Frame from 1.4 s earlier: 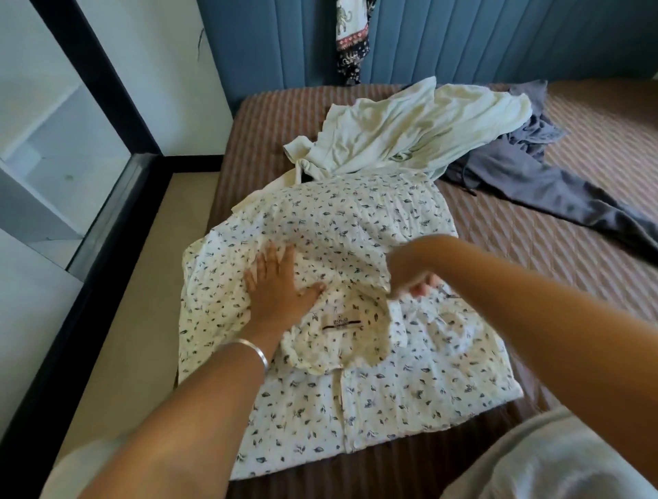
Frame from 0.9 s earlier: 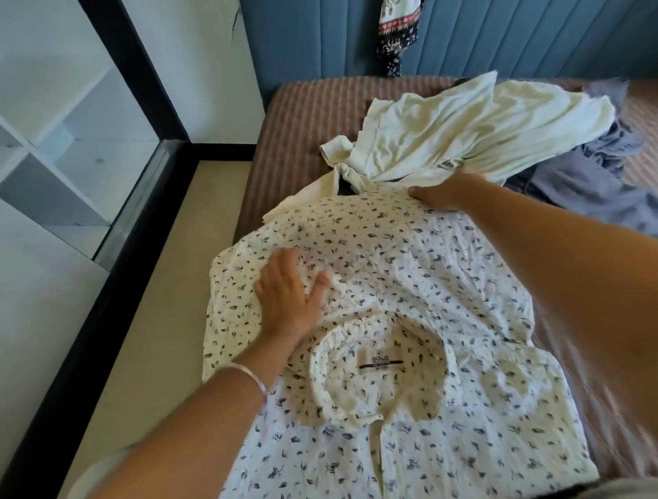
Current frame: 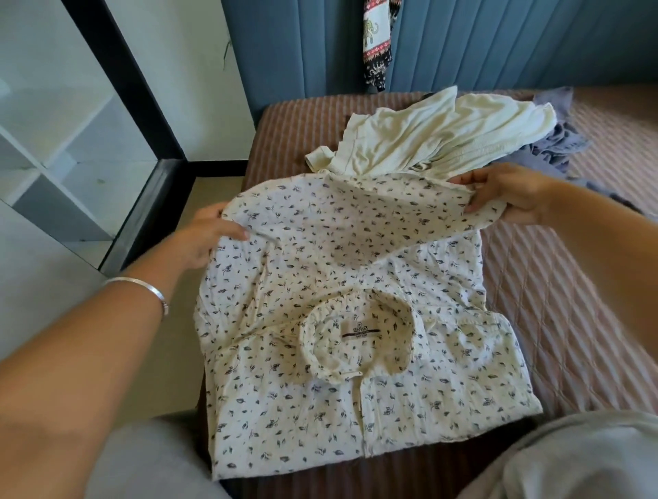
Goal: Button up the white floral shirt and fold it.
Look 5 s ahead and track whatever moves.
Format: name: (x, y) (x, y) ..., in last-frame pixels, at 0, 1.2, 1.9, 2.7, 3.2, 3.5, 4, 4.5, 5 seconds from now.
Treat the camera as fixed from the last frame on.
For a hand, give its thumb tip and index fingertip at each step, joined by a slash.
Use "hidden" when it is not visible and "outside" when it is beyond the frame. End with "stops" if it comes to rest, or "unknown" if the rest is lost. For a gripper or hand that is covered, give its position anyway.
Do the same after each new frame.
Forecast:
white floral shirt: (355, 319) (371, 395) (368, 392) (363, 401) (360, 380) (368, 387) (373, 382) (374, 391) (381, 392)
left hand: (254, 243)/(253, 216) (310, 390)/(306, 342) (267, 368)/(282, 354) (357, 430)/(333, 351) (384, 394)/(399, 358) (450, 442)/(429, 414) (429, 389)/(402, 324) (266, 359)/(257, 332) (228, 426)/(217, 438)
right hand: (470, 212)/(452, 190) (403, 372)/(404, 365) (294, 385)/(299, 388) (401, 416)/(385, 372) (448, 404)/(433, 379) (487, 367)/(493, 367) (501, 319)/(501, 282) (356, 344)/(365, 296) (324, 399)/(325, 381)

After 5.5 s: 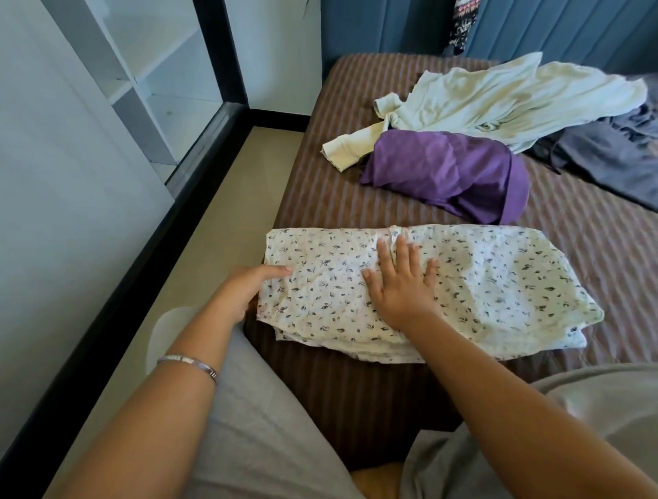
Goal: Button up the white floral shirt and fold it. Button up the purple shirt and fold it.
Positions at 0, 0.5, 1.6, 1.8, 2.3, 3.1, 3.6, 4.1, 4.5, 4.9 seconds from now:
white floral shirt: (422, 290) (456, 292) (489, 292) (535, 279) outside outside stops
purple shirt: (447, 173) (447, 173) (447, 173) (447, 173) (447, 173) (447, 173) (432, 169) (430, 188) (435, 208) (399, 230)
left hand: (299, 268)/(287, 273) (406, 238)/(414, 237) (469, 276)/(413, 271) (501, 253)/(491, 244) outside (464, 210)/(453, 159) (423, 233)/(374, 196) (378, 216)/(372, 202) (455, 218)/(439, 159) (333, 269)/(314, 278)
right hand: (365, 264)/(382, 233) (449, 190)/(403, 233) (529, 275)/(528, 278) (571, 268)/(570, 271) outside (615, 233)/(641, 197) (454, 163)/(510, 136) (440, 245)/(456, 193) (428, 288)/(423, 276) (476, 273)/(475, 265)

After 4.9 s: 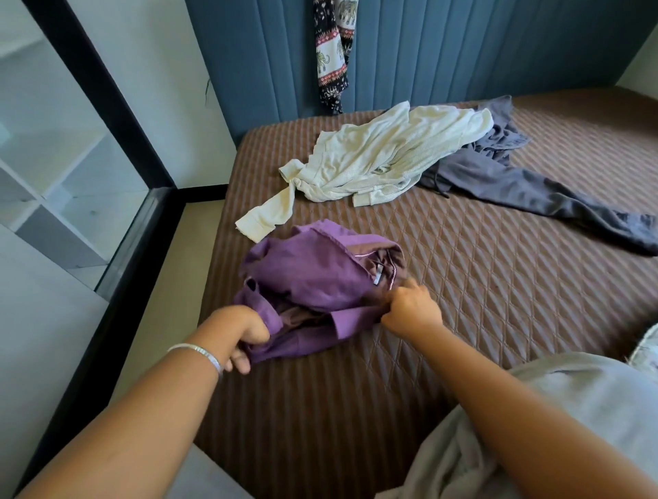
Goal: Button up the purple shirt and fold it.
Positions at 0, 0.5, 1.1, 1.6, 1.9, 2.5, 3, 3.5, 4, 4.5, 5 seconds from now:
purple shirt: (319, 288) (329, 314) (397, 151) outside outside (385, 122) (396, 279) (416, 284) stops
left hand: (257, 349)/(243, 362) (369, 245)/(400, 224) outside unknown
right hand: (390, 314)/(390, 305) (399, 274)/(377, 263) outside unknown

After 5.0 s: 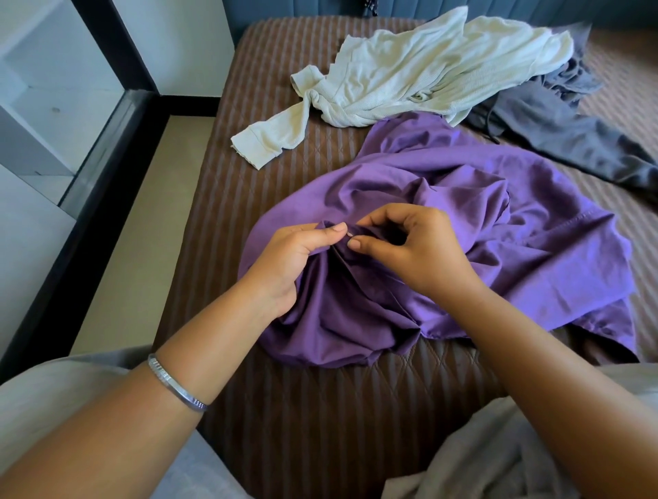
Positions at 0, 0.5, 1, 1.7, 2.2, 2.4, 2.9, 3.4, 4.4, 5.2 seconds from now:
purple shirt: (442, 247) (442, 244) (443, 248) (435, 238) stops
left hand: (346, 232)/(355, 237) (348, 238)/(356, 242) (352, 250)/(363, 250) (298, 206)/(306, 212) (318, 265)/(316, 256) (324, 250)/(319, 237) (360, 235)/(362, 239) (347, 243)/(351, 237) (347, 242)/(336, 230) (345, 235)/(323, 229)
right hand: (350, 242)/(360, 231) (358, 241)/(354, 239) (366, 230)/(374, 219) (324, 254)/(343, 255) (350, 240)/(349, 240) (367, 222)/(365, 232) (370, 230)/(370, 230) (362, 226)/(364, 225) (360, 239)/(355, 239) (345, 244)/(349, 240)

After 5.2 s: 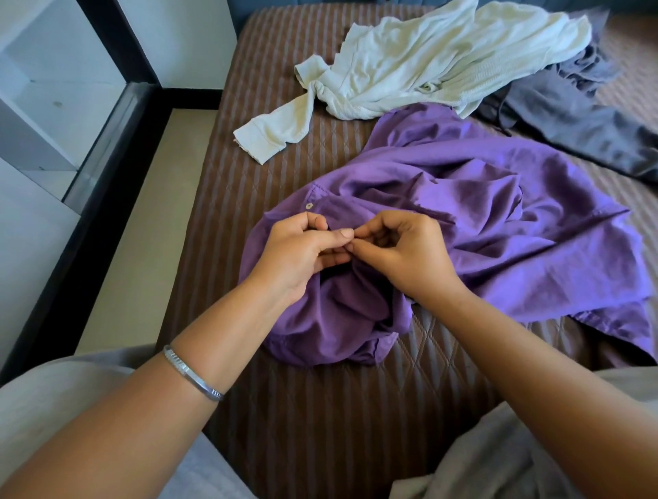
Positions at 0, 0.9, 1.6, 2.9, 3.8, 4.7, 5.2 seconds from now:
left hand: (351, 233)/(328, 227) (329, 219)/(308, 212) (293, 209)/(293, 191) (344, 257)/(344, 250) (347, 264)/(322, 234) (347, 243)/(319, 233) (316, 231)/(311, 217)
right hand: (351, 242)/(356, 238) (375, 253)/(361, 237) (383, 231)/(368, 227) (366, 239)/(361, 235) (358, 236)/(366, 225) (357, 236)/(376, 228) (385, 258)/(383, 244)

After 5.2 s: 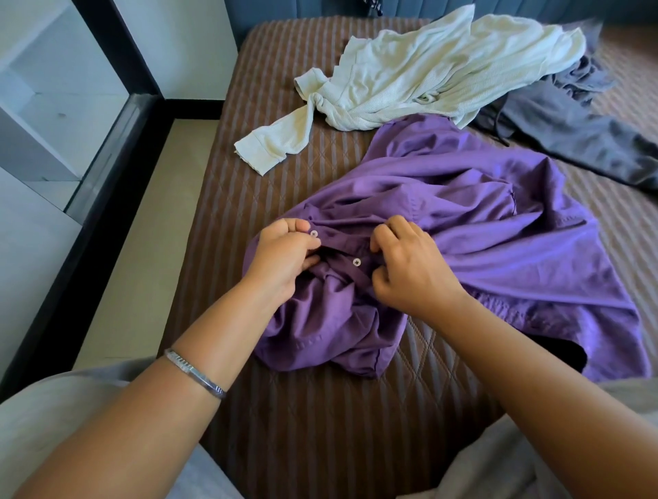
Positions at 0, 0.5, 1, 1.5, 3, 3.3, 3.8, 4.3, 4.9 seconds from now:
purple shirt: (442, 245) (437, 245) (435, 246) (433, 245) (417, 241) stops
left hand: (317, 242)/(311, 229) (364, 269)/(360, 262) (365, 266)/(364, 259) (359, 265)/(360, 257) (354, 220)/(346, 219) (385, 264)/(374, 259) (377, 256)/(372, 255) (398, 254)/(396, 249) (396, 261)/(399, 250)
right hand: (385, 269)/(383, 255) (386, 248)/(389, 254) (371, 250)/(373, 251) (369, 262)/(365, 253) (398, 237)/(390, 237) (392, 241)/(402, 240) (397, 245)/(402, 250) (407, 238)/(413, 241) (423, 247)/(423, 248)

